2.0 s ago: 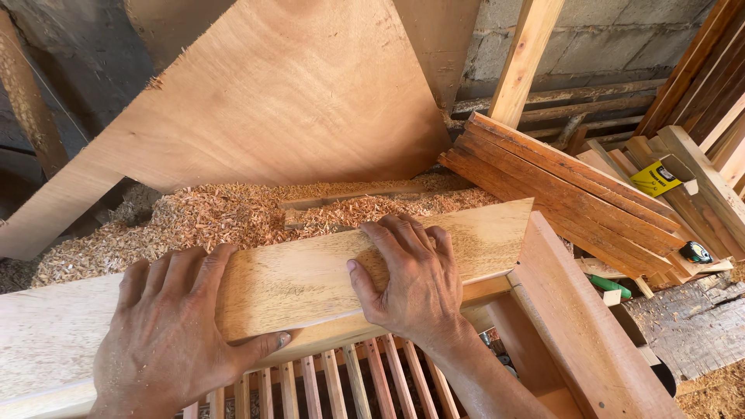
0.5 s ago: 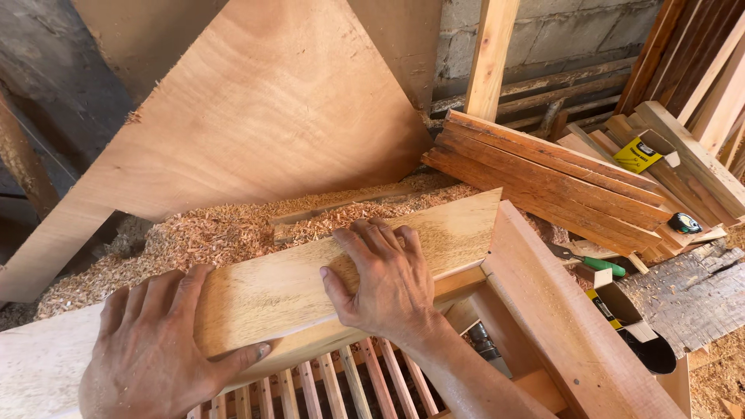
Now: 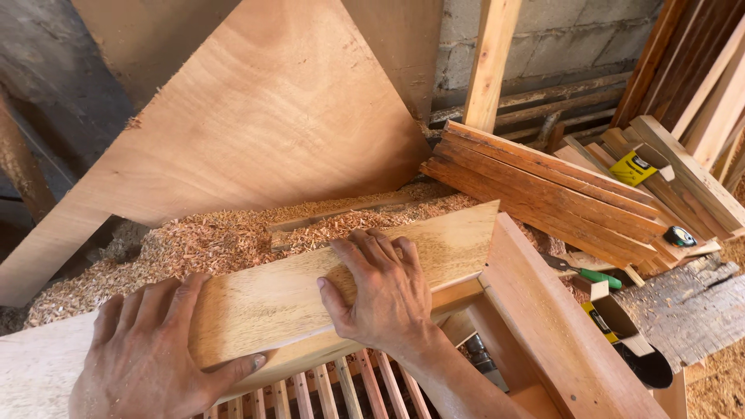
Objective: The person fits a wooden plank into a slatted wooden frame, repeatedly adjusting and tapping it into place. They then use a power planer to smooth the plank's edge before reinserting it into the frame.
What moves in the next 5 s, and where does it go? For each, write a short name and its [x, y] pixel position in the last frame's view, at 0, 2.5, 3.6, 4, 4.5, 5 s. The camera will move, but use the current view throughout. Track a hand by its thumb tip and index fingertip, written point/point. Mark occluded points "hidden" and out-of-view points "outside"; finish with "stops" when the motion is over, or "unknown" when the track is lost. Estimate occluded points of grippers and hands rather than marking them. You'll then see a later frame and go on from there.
pale wooden plank with mitered ends: [256, 308] [265, 307] [287, 298] [245, 322] [265, 318] [263, 315]
left hand: [253, 357]/[189, 277] [266, 375]/[189, 273] [255, 336]/[193, 276] [251, 339]/[191, 275] [256, 340]/[199, 276] [258, 339]/[200, 276]

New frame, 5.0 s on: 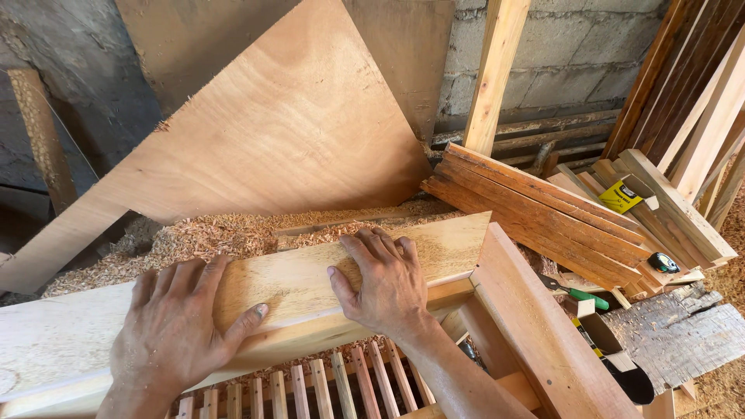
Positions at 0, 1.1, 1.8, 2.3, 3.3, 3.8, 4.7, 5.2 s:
left hand: [265, 309]/[218, 255] [262, 303]/[215, 250] [282, 257]/[249, 233] [284, 263]/[253, 260] [283, 267]/[252, 258] stops
right hand: [334, 270]/[346, 238] [322, 239]/[350, 264] [321, 239]/[346, 253] [324, 239]/[348, 258] [325, 243]/[348, 246] stops

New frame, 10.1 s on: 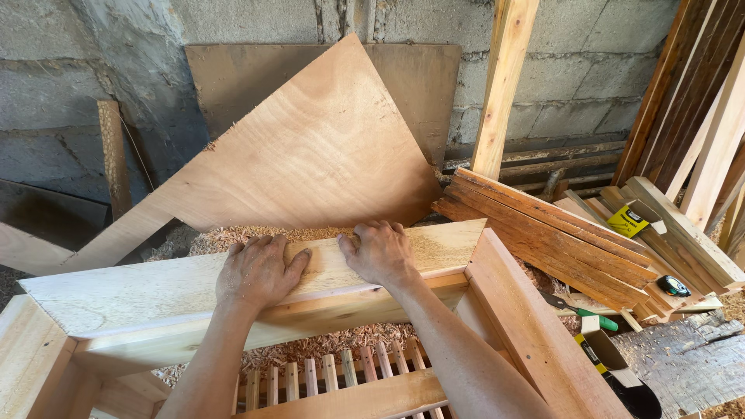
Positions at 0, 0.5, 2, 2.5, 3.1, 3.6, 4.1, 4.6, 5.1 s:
pale wooden plank with mitered ends: [291, 270] [291, 271] [313, 263] [314, 259] [314, 258] [314, 256] [313, 258] [304, 242] [312, 248]
left hand: [304, 253]/[279, 241] [305, 252]/[280, 242] [308, 249]/[282, 239] [306, 248]/[281, 239] [307, 248]/[283, 239] [307, 248]/[283, 243] [313, 274]/[295, 238] [301, 290]/[308, 218] [299, 299]/[303, 218]
right hand: [340, 237]/[358, 244] [339, 237]/[359, 244] [345, 231]/[362, 235] [344, 232]/[361, 232] [346, 230]/[365, 235] [345, 231]/[362, 227] [343, 229]/[360, 225] [344, 212]/[357, 219] [346, 218]/[362, 223]

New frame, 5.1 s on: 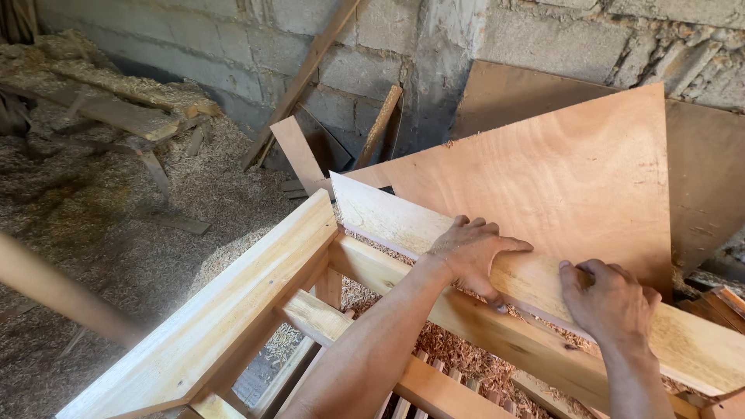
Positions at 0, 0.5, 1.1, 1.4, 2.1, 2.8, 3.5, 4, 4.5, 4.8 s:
pale wooden plank with mitered ends: [518, 277] [513, 278] [515, 280] [489, 269] [482, 264] [482, 266] [480, 274] stops
left hand: [493, 315]/[530, 247] [489, 318]/[516, 246] [492, 317]/[518, 246] [494, 316]/[517, 247] [489, 317]/[513, 246] [493, 324]/[514, 248] [492, 333]/[512, 258] stops
right hand: [565, 269]/[577, 283] [561, 271]/[575, 277] [561, 271]/[575, 279] [563, 271]/[572, 282] [565, 271]/[574, 278] [566, 273]/[575, 278] [557, 277]/[568, 285] [554, 280]/[562, 287] stops

